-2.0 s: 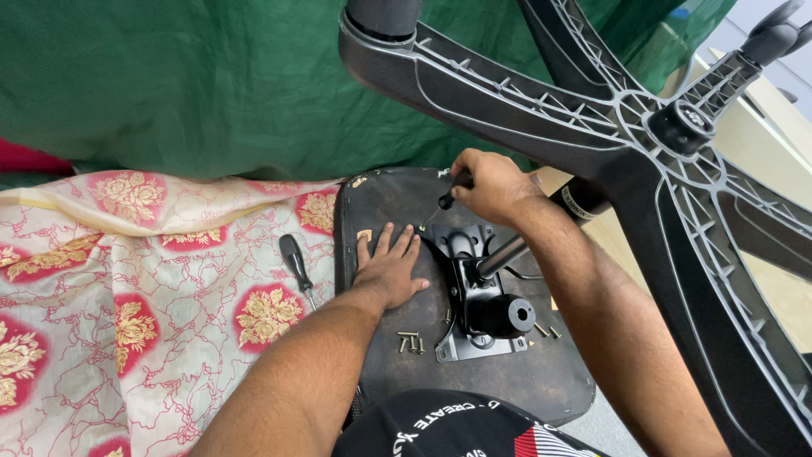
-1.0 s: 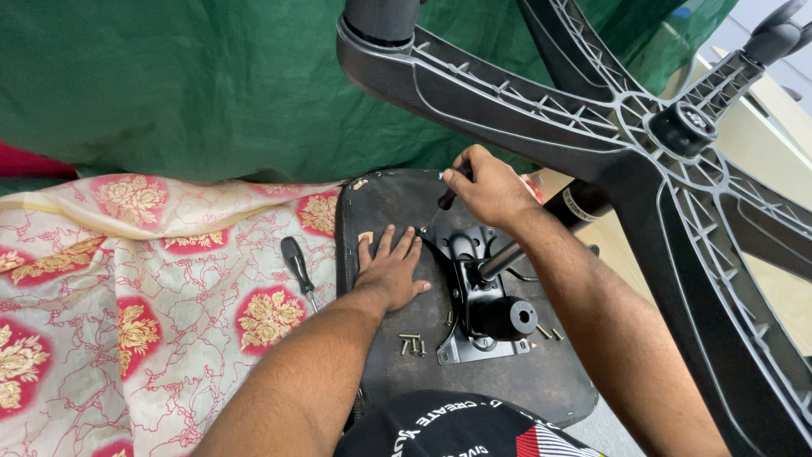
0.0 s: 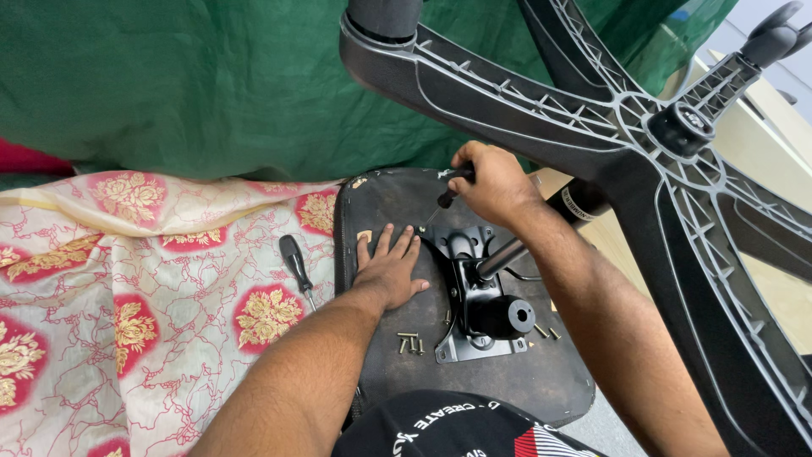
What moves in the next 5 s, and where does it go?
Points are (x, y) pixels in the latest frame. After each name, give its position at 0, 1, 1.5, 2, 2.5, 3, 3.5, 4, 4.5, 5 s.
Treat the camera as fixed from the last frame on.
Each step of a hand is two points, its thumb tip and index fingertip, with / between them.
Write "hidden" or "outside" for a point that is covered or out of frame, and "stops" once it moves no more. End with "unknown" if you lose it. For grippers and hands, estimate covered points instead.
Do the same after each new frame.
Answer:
right hand: (453, 186)/(460, 166) (461, 169)/(461, 143) (458, 158)/(465, 143) (458, 165)/(463, 152) (455, 161)/(462, 146) (451, 163)/(458, 147) (453, 164)/(458, 144) (451, 166)/(463, 165) (456, 173)/(472, 169) (462, 177)/(469, 169)

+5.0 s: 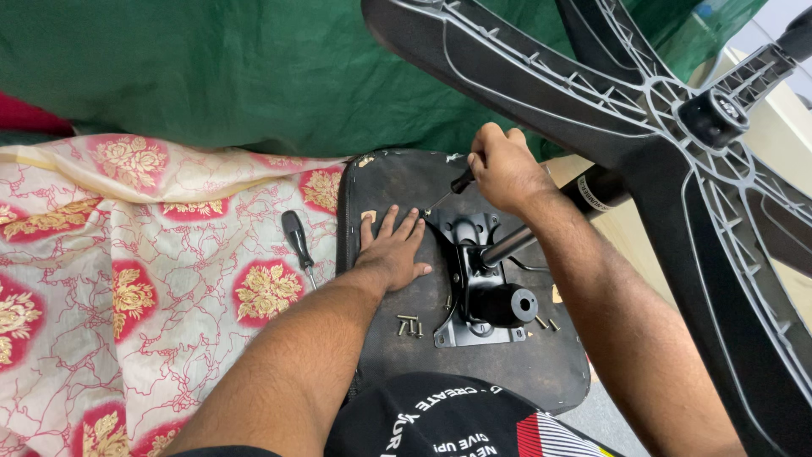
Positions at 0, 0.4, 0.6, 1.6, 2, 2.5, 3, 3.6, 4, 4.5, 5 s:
right hand: (476, 161)/(483, 153) (476, 165)/(480, 157) (477, 176)/(469, 154) (476, 177)/(480, 152) (470, 175)/(471, 148) (468, 150)/(483, 150) (470, 174)/(464, 151) (477, 166)/(474, 146) (478, 166)/(474, 148) (471, 169)/(467, 144) (475, 172)/(470, 147)

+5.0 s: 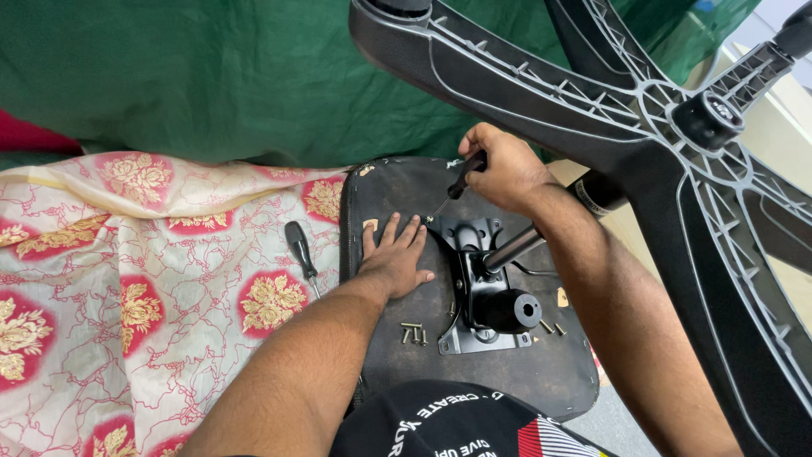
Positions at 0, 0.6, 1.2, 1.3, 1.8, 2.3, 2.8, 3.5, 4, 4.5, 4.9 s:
black-handled screwdriver: (457, 189) (456, 188) (457, 191) (458, 193) (459, 194) (459, 195) (459, 195) (459, 197) (457, 194) (458, 203) (462, 213)
left hand: (432, 276)/(424, 228) (433, 276)/(423, 228) (431, 276)/(423, 229) (431, 277)/(423, 229) (430, 278)/(422, 230) (430, 279)/(421, 231) (429, 279)/(421, 231) (429, 278)/(421, 231) (428, 278)/(421, 231) (428, 279)/(420, 231) (422, 250)/(416, 211)
right hand: (470, 179)/(464, 154) (469, 175)/(469, 151) (467, 173)/(482, 151) (467, 164)/(480, 155) (474, 170)/(481, 156) (471, 175)/(481, 158) (468, 172)/(480, 153) (474, 176)/(481, 167) (468, 195)/(474, 158) (467, 194)/(461, 174) (465, 205)/(470, 185)

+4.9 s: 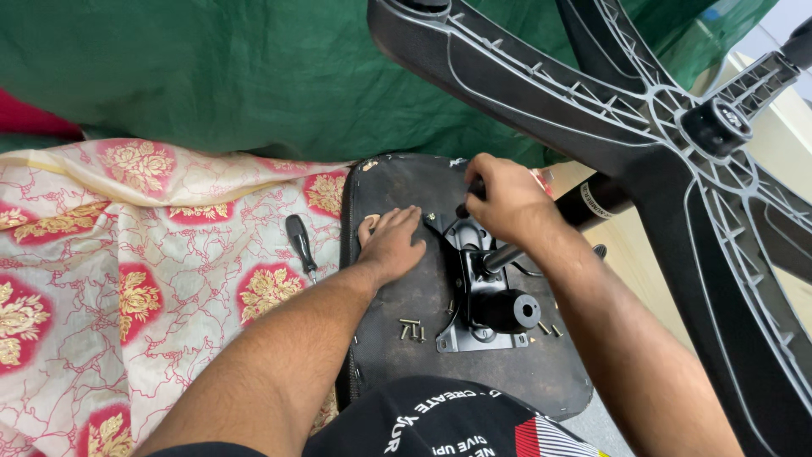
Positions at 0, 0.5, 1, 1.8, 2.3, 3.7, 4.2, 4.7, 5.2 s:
black-handled screwdriver: (464, 208) (461, 270) (457, 278) (457, 275) (451, 277) (443, 301) stops
office chair wheeled base with gas lift and mounting plate: (652, 166) (652, 166) (652, 166) (652, 166) (652, 166) (652, 166) (675, 149) (684, 168) (661, 159)
black chair seat cushion: (462, 281) (462, 281) (462, 281) (462, 281) (462, 281) (462, 281) (486, 280) (495, 287) (488, 293)
small brass screw: (431, 216) (438, 204) hidden hidden hidden (425, 242) stops
left hand: (423, 244)/(419, 204) (433, 208)/(440, 186) (432, 198)/(441, 201) (449, 188)/(448, 190) (419, 271)/(417, 236) (435, 299)/(418, 258) (394, 301)/(359, 276) (392, 306)/(365, 278) (388, 305)/(362, 277)
right hand: (468, 199)/(474, 180) (473, 291)/(483, 273) (465, 297)/(474, 278) (465, 292)/(476, 276) (452, 314)/(455, 287) (510, 310)/(540, 296) (543, 213)/(593, 197) (561, 197)/(597, 181) (534, 195)/(570, 177)

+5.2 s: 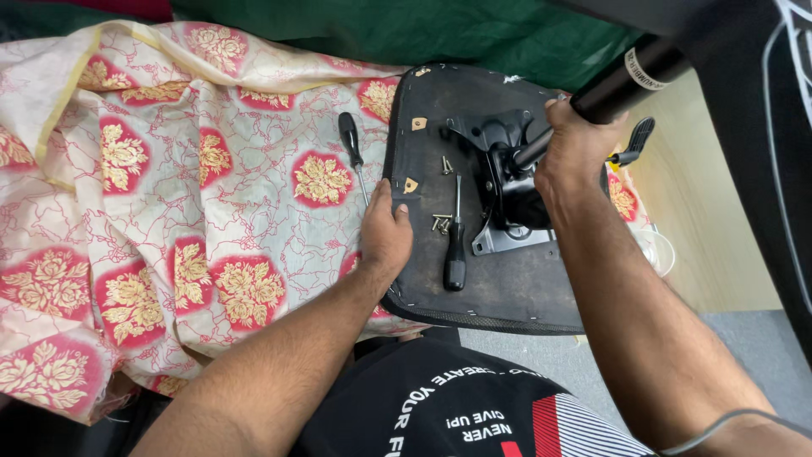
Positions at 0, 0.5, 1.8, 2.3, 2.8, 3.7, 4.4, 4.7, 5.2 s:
office chair wheeled base with gas lift and mounting plate: (672, 51) (691, 34) outside outside outside outside (127, 88) stops
black chair seat cushion: (495, 197) (492, 200) (417, 256) (417, 256) (417, 256) (417, 256) (417, 256) (480, 144) (520, 135)
left hand: (403, 206)/(382, 180) (410, 192)/(392, 162) (179, 165)/(201, 151) (131, 193)/(154, 188) (130, 200)/(139, 203) (154, 230)/(115, 209) (312, 170)/(237, 122) (375, 111)/(366, 72) (448, 79)/(430, 38)
right hand: (551, 103)/(589, 87) (561, 99)/(606, 70) (170, 53)/(212, 13) (101, 105)/(132, 66) outside/(3, 71) (8, 149)/(11, 102) (462, 190)/(477, 174) (504, 263)/(519, 272) (525, 260)/(527, 281)

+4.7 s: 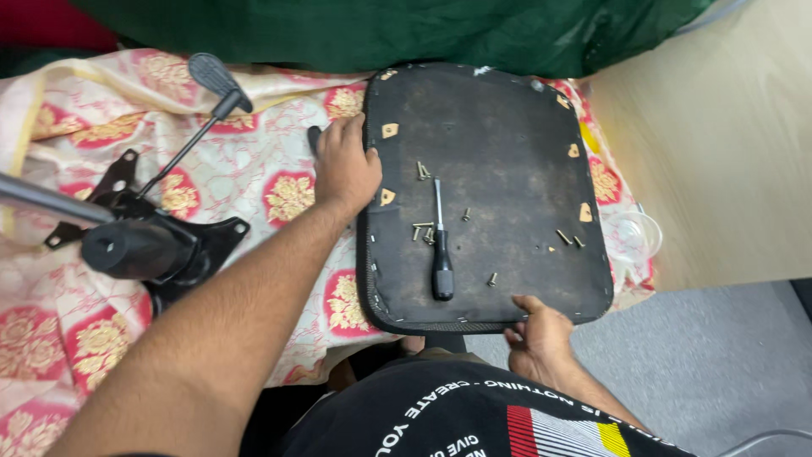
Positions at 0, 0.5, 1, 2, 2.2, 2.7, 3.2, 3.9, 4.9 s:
black chair seat cushion: (482, 199) (522, 174) (532, 148) (529, 152) (523, 162) (512, 186) (491, 185) (477, 187) (440, 163)
screwdriver with black and grey handle: (313, 140) (313, 140) (313, 140) (313, 140) (313, 140) (313, 140) (313, 140) (313, 140) (332, 131)
left hand: (371, 154)/(358, 117) (442, 112)/(421, 73) (445, 93)/(417, 70) (362, 129)/(327, 120) (352, 163)/(313, 158) (345, 229)/(303, 238) (347, 244)/(301, 254) (311, 202)/(299, 195) (327, 148)/(303, 157)
right hand: (518, 298)/(534, 304) (539, 290)/(543, 311) (553, 285)/(569, 298) (584, 227)/(596, 218) (579, 206)/(583, 198) (563, 181)/(574, 166) (548, 163)/(563, 148) (432, 233)/(434, 180) (433, 237)/(433, 199)

